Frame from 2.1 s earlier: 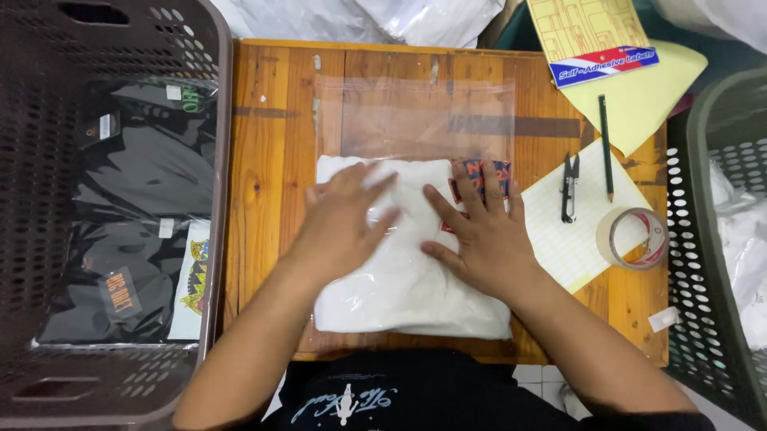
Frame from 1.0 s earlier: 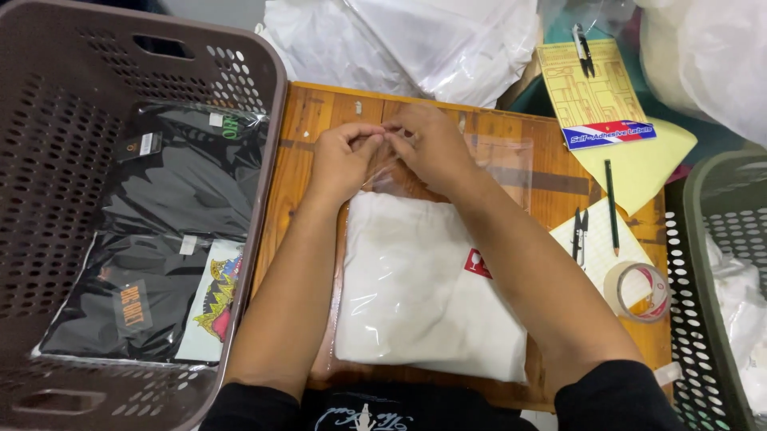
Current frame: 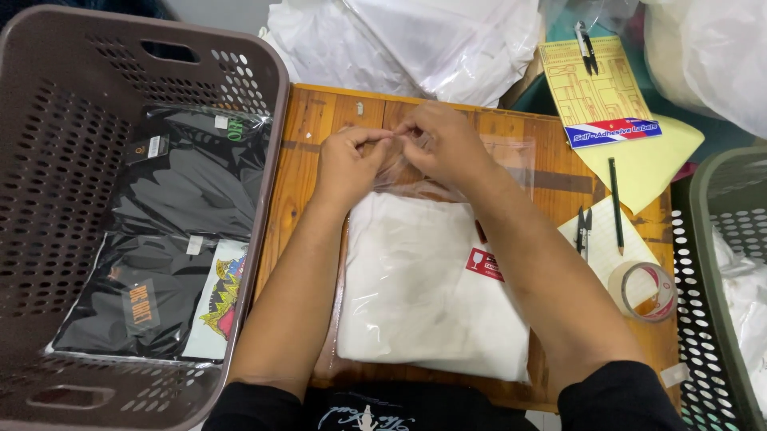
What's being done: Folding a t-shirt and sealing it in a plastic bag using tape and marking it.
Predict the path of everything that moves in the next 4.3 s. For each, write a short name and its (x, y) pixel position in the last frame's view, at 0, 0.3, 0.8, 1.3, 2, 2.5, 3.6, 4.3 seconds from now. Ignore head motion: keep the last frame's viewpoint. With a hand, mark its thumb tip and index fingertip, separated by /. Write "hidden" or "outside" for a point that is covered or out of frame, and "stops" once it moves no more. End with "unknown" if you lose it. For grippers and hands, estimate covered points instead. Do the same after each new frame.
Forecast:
thin adhesive backing strip: hidden hidden hidden (463, 107) (592, 84) hidden hidden hidden
left hand: (387, 144)/(392, 136) (389, 146)/(396, 137) (387, 142)/(391, 136) (356, 131)/(361, 125) (355, 135)/(361, 129) (359, 130)/(364, 132) (357, 176)/(358, 174) (366, 185)/(365, 173)
right hand: (395, 140)/(402, 133) (393, 139)/(400, 136) (397, 131)/(401, 130) (514, 69)/(506, 76) (699, 22)/(701, 20) (687, 19)/(700, 25) (535, 203)/(534, 200) (532, 205)/(534, 183)

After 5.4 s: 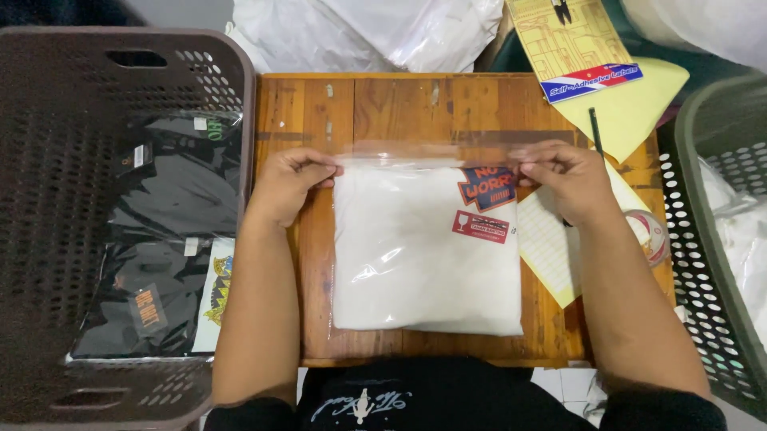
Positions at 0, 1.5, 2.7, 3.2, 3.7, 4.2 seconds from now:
white t-shirt in clear plastic bag: (427, 247) (427, 250) (427, 261) (427, 273) stops
left hand: (333, 170)/(333, 160) (336, 202)/(337, 182) (330, 225)/(331, 209) (334, 246)/(336, 232) (338, 254)/(336, 244) (335, 258)/(333, 250)
right hand: (524, 168)/(526, 160) (523, 194)/(520, 183) (527, 227)/(525, 212) (527, 241)/(524, 231) (524, 250)/(525, 232) (519, 255)/(522, 234)

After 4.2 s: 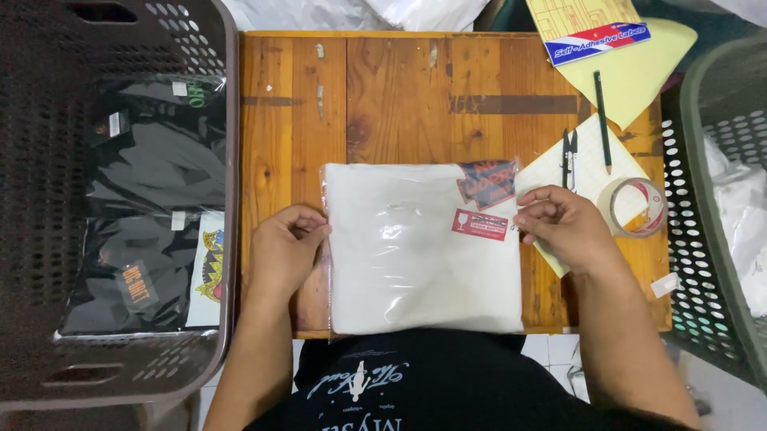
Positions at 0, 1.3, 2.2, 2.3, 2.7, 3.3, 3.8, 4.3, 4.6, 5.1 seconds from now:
white t-shirt in clear plastic bag: (424, 247) (424, 249) (427, 108) (411, 130) (407, 170) stops
left hand: (328, 232)/(326, 223) (333, 189)/(317, 176) (301, 203)/(294, 204) (326, 207)/(310, 212) (368, 203)/(352, 165) (412, 154)/(401, 111) (414, 152)/(401, 114) (416, 157)/(403, 118) (414, 156)/(398, 112) (444, 197)/(455, 180)
right hand: (517, 226)/(520, 204) (524, 194)/(528, 177) (570, 180)/(584, 162) (526, 197)/(532, 178) (487, 203)/(499, 162) (397, 186)/(422, 125) (400, 181)/(421, 130) (407, 180)/(426, 129) (545, 184)/(567, 157) (618, 234)/(627, 225)

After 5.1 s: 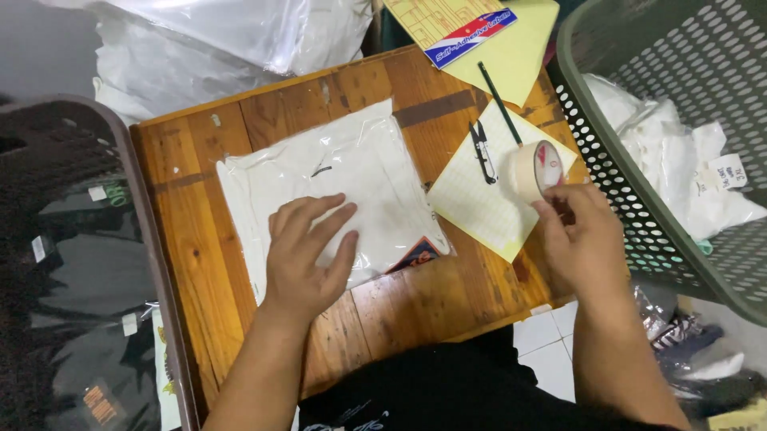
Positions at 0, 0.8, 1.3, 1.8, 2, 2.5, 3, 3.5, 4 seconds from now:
roll of masking tape: (535, 172) (325, 213) (331, 217) (332, 216) (334, 216) (339, 220) (351, 227) (354, 232) (344, 223)
left hand: (352, 229)/(353, 210) (356, 246)/(307, 195) (347, 242)/(334, 216) (350, 239)/(341, 216) (350, 240)/(346, 216) (351, 241)/(355, 220) (354, 251)/(371, 221) (358, 253)/(363, 214) (351, 252)/(352, 206)
right hand: (540, 207)/(547, 195) (369, 243)/(368, 202) (366, 235)/(367, 219) (374, 227)/(376, 224) (373, 229)/(373, 228) (372, 229)/(378, 228) (389, 226)/(390, 234) (400, 229)/(401, 234) (384, 226)/(382, 227)

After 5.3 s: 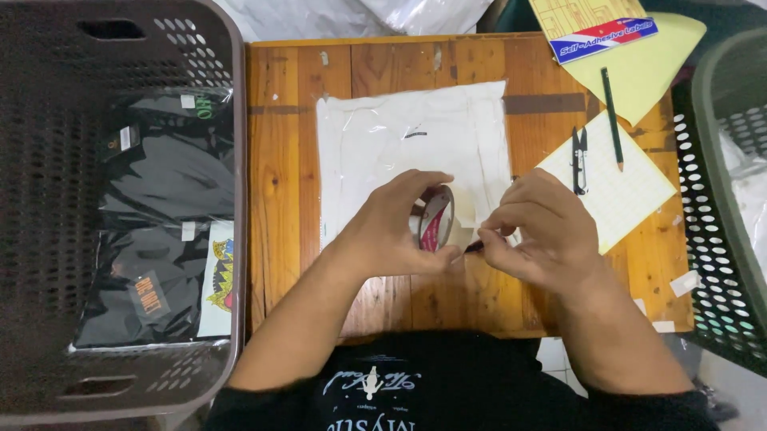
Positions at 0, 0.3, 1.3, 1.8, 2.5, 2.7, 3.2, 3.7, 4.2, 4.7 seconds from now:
roll of masking tape: (441, 219) (444, 224) (449, 237) (461, 240) (458, 234) (453, 236) (457, 234) (453, 226) (450, 228) (447, 233)
black thread snips: (579, 160) (579, 160) (579, 160) (579, 160) (579, 160) (579, 160) (580, 159) (581, 158) (514, 224) (497, 216)
left hand: (459, 259)/(449, 183) (464, 254)/(459, 196) (466, 263)/(457, 205) (469, 257)/(486, 209) (467, 264)/(459, 206) (469, 256)/(478, 213) (458, 252)/(473, 204) (454, 246)/(464, 194) (465, 254)/(471, 200) (462, 258)/(471, 202)
right hand: (484, 223)/(489, 232) (478, 222)/(487, 227) (493, 187)/(493, 189) (515, 156)/(514, 156) (482, 208)/(482, 197) (492, 195)/(485, 187) (554, 138)/(557, 122) (578, 170)/(592, 152) (505, 225)/(491, 216) (491, 217)/(477, 210)

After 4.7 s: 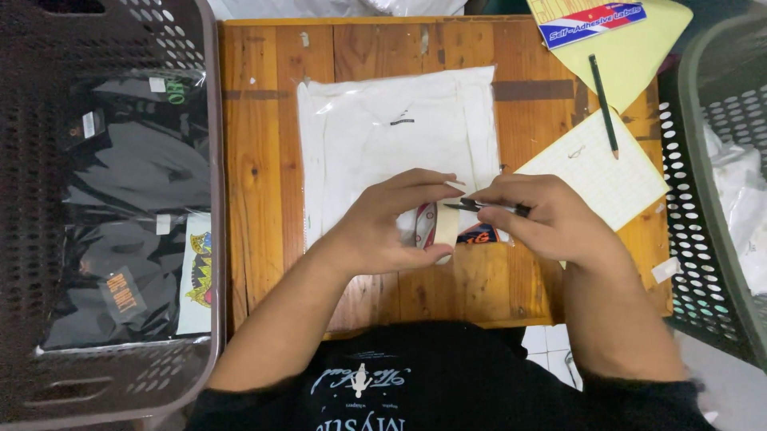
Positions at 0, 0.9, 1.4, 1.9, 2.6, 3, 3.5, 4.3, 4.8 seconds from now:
white t-shirt in clear plastic bag: (401, 159) (401, 159) (401, 159) (401, 159) (401, 159) (401, 159) (400, 160) (385, 181) (384, 182)
roll of masking tape: (437, 226) (440, 227) (440, 227) (448, 220) (623, 205) stops
black thread snips: (488, 207) (494, 206) (544, 123) (553, 127) stops
small piece of masking tape: hidden (456, 178) (457, 177) (439, 159) (423, 180) (441, 198) (475, 173) (438, 191) (435, 191)
left hand: (453, 251)/(461, 194) (453, 255)/(462, 185) (453, 258)/(454, 184) (460, 250)/(429, 180) (424, 199)/(421, 158) (438, 218)/(450, 181) (427, 206)/(438, 173) (438, 238)/(435, 192) (440, 242)/(434, 187)
right hand: (481, 208)/(466, 201) (480, 210)/(468, 197) (534, 129)/(554, 118) (425, 278)/(459, 173) (571, 214)/(652, 172) (441, 207)/(451, 192) (478, 177)/(481, 167) (440, 199)/(449, 195) (435, 196)/(447, 197)

